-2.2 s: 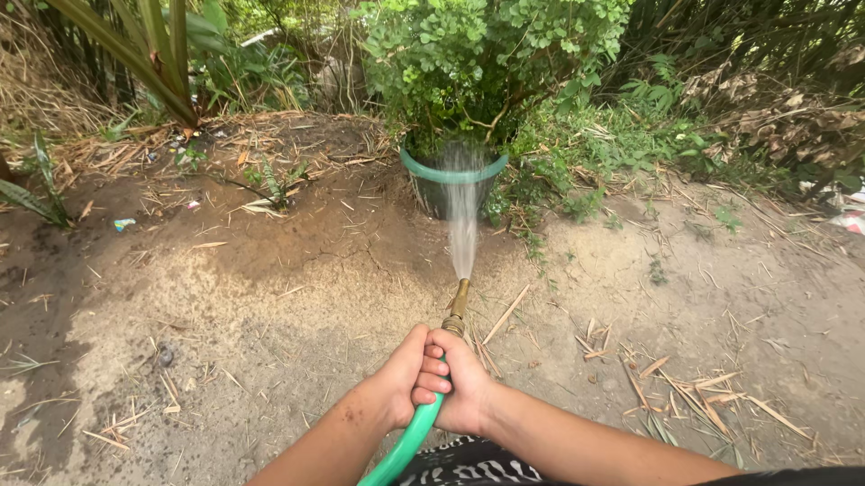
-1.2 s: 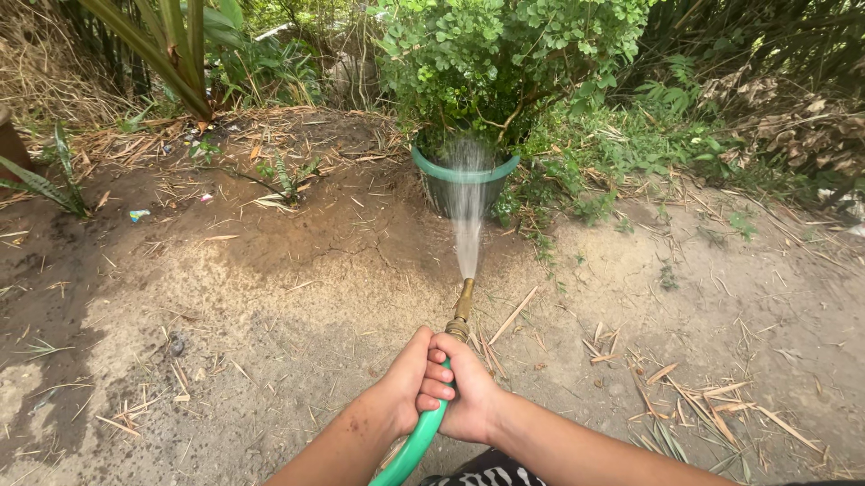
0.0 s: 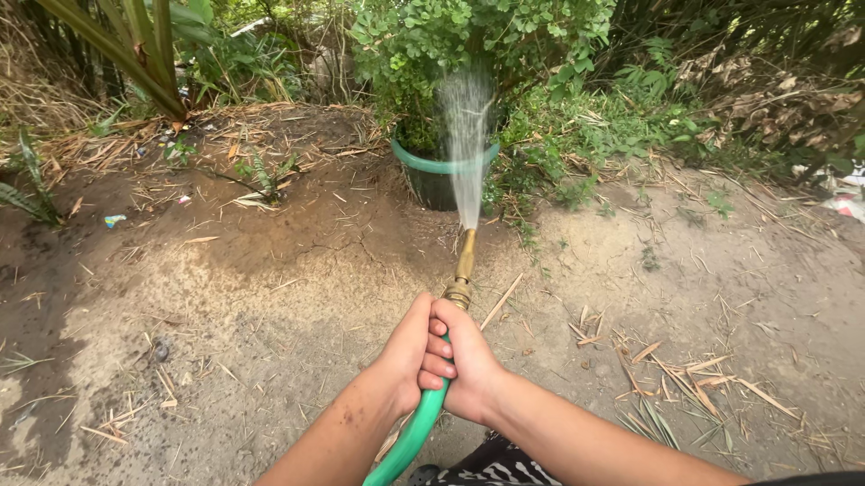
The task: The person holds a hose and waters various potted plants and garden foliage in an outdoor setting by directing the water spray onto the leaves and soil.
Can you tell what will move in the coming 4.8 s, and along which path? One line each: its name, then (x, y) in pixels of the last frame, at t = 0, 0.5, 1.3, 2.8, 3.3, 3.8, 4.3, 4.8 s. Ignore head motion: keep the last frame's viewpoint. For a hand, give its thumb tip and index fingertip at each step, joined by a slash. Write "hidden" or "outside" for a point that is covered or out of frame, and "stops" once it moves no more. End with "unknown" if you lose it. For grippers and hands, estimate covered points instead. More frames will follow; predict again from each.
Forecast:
green garden hose with brass nozzle: (458, 292) (495, 279) (447, 265) (500, 280) (483, 269) (460, 266) (435, 280) (460, 297)
left hand: (431, 297)/(437, 329) (465, 277)/(465, 320) (420, 274)/(431, 310) (475, 279)/(499, 320) (460, 267)/(493, 306) (444, 275)/(474, 296) (422, 286)/(445, 304) (430, 306)/(443, 333)
right hand: (430, 308)/(443, 330) (467, 285)/(477, 323) (422, 283)/(435, 308) (475, 290)/(479, 321) (458, 282)/(466, 313) (435, 291)/(448, 312) (410, 303)/(422, 321) (431, 319)/(448, 330)

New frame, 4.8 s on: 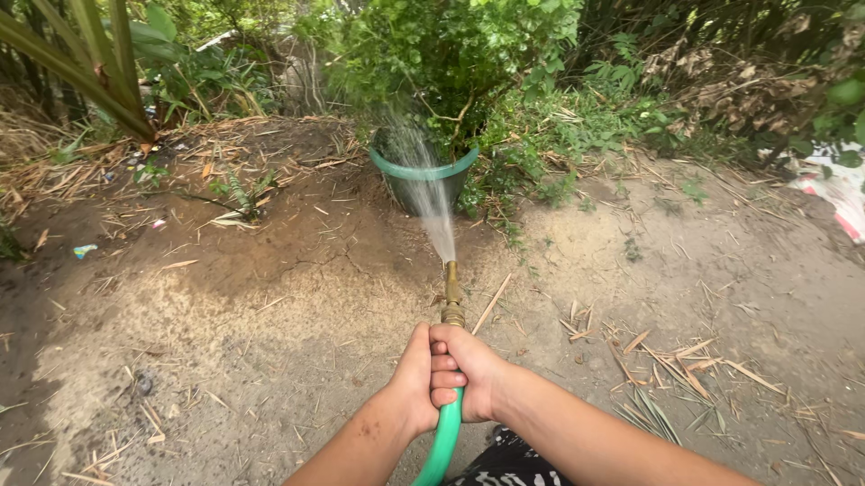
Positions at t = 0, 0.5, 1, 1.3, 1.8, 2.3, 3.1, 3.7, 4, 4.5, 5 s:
green garden hose with brass nozzle: (453, 312) (461, 316) (465, 315) (466, 315) (465, 318) (464, 322) (472, 320) (472, 321) (473, 319) (464, 316) (438, 321)
left hand: (423, 323)/(438, 349) (438, 317)/(442, 350) (463, 321)/(451, 356) (464, 320)/(453, 354) (461, 323)/(450, 359) (461, 328)/(450, 363) (468, 325)/(458, 360) (470, 324)/(459, 360) (471, 325)/(459, 359) (460, 322)/(483, 356) (432, 324)/(455, 357)
right hand: (426, 337)/(444, 347) (433, 340)/(456, 349) (447, 342)/(456, 354) (447, 341)/(458, 355) (445, 348)/(456, 359) (446, 351)/(456, 364) (453, 346)/(463, 360) (451, 349)/(463, 360) (454, 347)/(462, 360) (447, 337)/(452, 362) (421, 346)/(429, 366)

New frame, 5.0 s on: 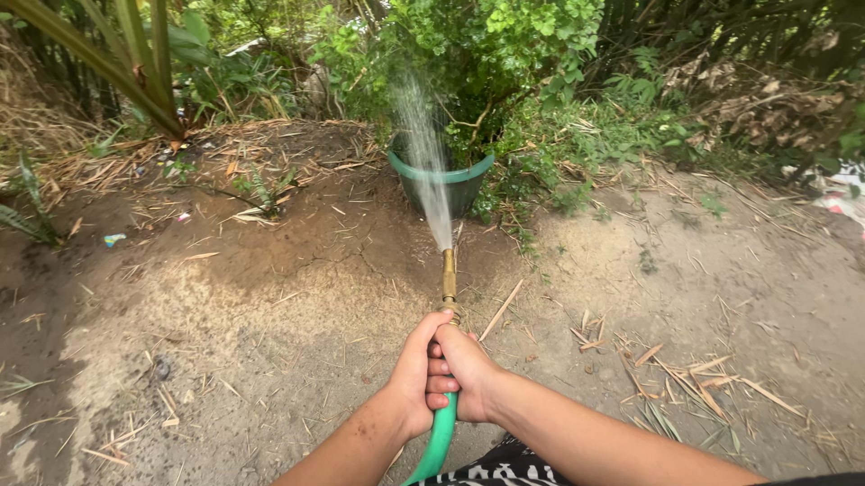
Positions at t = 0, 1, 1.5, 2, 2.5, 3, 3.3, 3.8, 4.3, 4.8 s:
green garden hose with brass nozzle: (449, 308) (428, 303) (438, 303) (473, 288) (502, 276) (519, 281) (519, 281) (481, 282) (471, 291) (479, 296)
left hand: (443, 310)/(464, 343) (423, 308)/(440, 336) (435, 309)/(441, 344) (473, 294)/(487, 323) (503, 281)/(513, 313) (519, 283)/(526, 322) (518, 285)/(525, 323) (480, 284)/(494, 318) (471, 295)/(457, 326) (479, 300)/(467, 331)
right hand: (432, 332)/(439, 351) (415, 337)/(422, 353) (424, 335)/(429, 353) (458, 315)/(460, 337) (480, 294)/(488, 324) (495, 302)/(499, 325) (495, 307)/(500, 327) (465, 307)/(470, 324) (454, 318)/(463, 329) (460, 322)/(470, 333)

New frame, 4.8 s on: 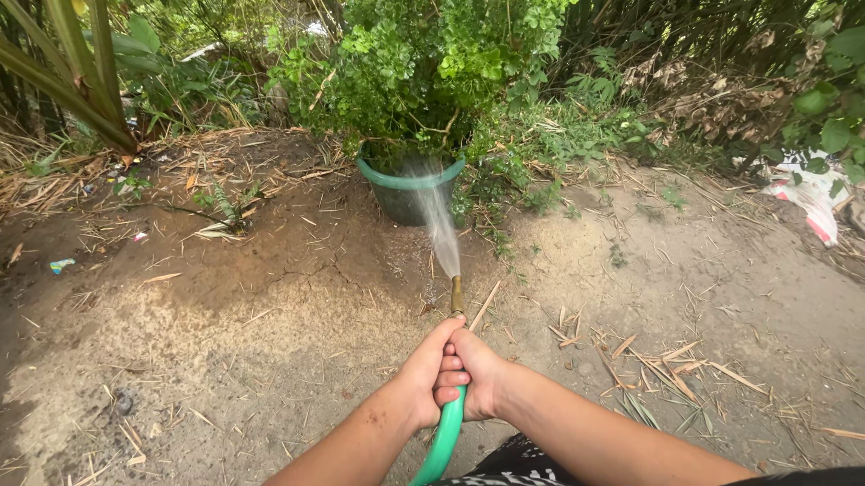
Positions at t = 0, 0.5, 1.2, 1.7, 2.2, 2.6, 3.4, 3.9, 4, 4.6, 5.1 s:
green garden hose with brass nozzle: (458, 311) (463, 317) (465, 316) (468, 313) (468, 316) (445, 323) (454, 330) (452, 331) (449, 333) stops
left hand: (458, 315)/(448, 348) (462, 320)/(450, 355) (463, 321)/(455, 356) (465, 316)/(458, 351) (465, 319)/(455, 354) (445, 325)/(435, 361) (452, 333)/(445, 370) (449, 334)/(443, 372) stops
right hand: (441, 338)/(452, 349) (443, 344)/(456, 356) (448, 346)/(460, 359) (450, 339)/(463, 355) (448, 341)/(461, 356) (427, 345)/(440, 363) (436, 352)/(446, 372) (433, 354)/(448, 374) (431, 356)/(446, 375) stops

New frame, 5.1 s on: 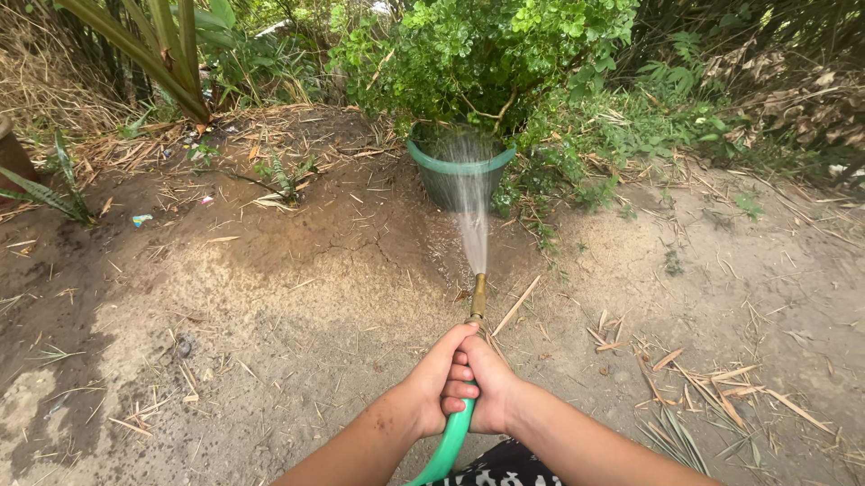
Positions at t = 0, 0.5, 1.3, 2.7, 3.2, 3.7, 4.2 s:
green garden hose with brass nozzle: (474, 319) (489, 318) (451, 252) (442, 259) (435, 268) (435, 269) (443, 270)
left hand: (471, 322)/(462, 356) (485, 324)/(472, 356) (463, 266)/(479, 294) (438, 259)/(457, 284) (428, 273)/(440, 303) (429, 275)/(441, 307) (434, 275)/(449, 311)
right hand: (454, 338)/(465, 359) (467, 341)/(476, 358) (446, 255)/(469, 285) (441, 266)/(450, 293) (436, 273)/(449, 300) (433, 274)/(447, 303) (440, 275)/(457, 302)

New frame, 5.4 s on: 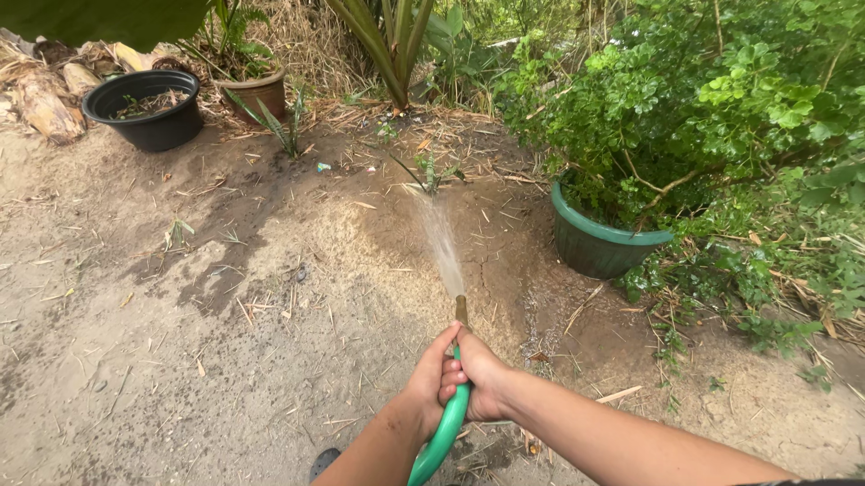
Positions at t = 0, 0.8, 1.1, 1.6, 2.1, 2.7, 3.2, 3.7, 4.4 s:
green garden hose with brass nozzle: (462, 321) (465, 324) (469, 325) (459, 303) (456, 299) (457, 297) (463, 299) stops
left hand: (452, 322)/(451, 359) (455, 323)/(453, 361) (458, 325)/(455, 365) (451, 309)/(473, 342) (447, 307)/(473, 340) (449, 303)/(475, 337) (454, 305)/(475, 339) (457, 306)/(477, 340) (456, 312)/(482, 346)
right hand: (459, 324)/(455, 359) (462, 326)/(461, 362) (464, 328)/(464, 364) (457, 309)/(446, 347) (455, 306)/(441, 345) (458, 304)/(444, 344) (462, 306)/(448, 345) stops

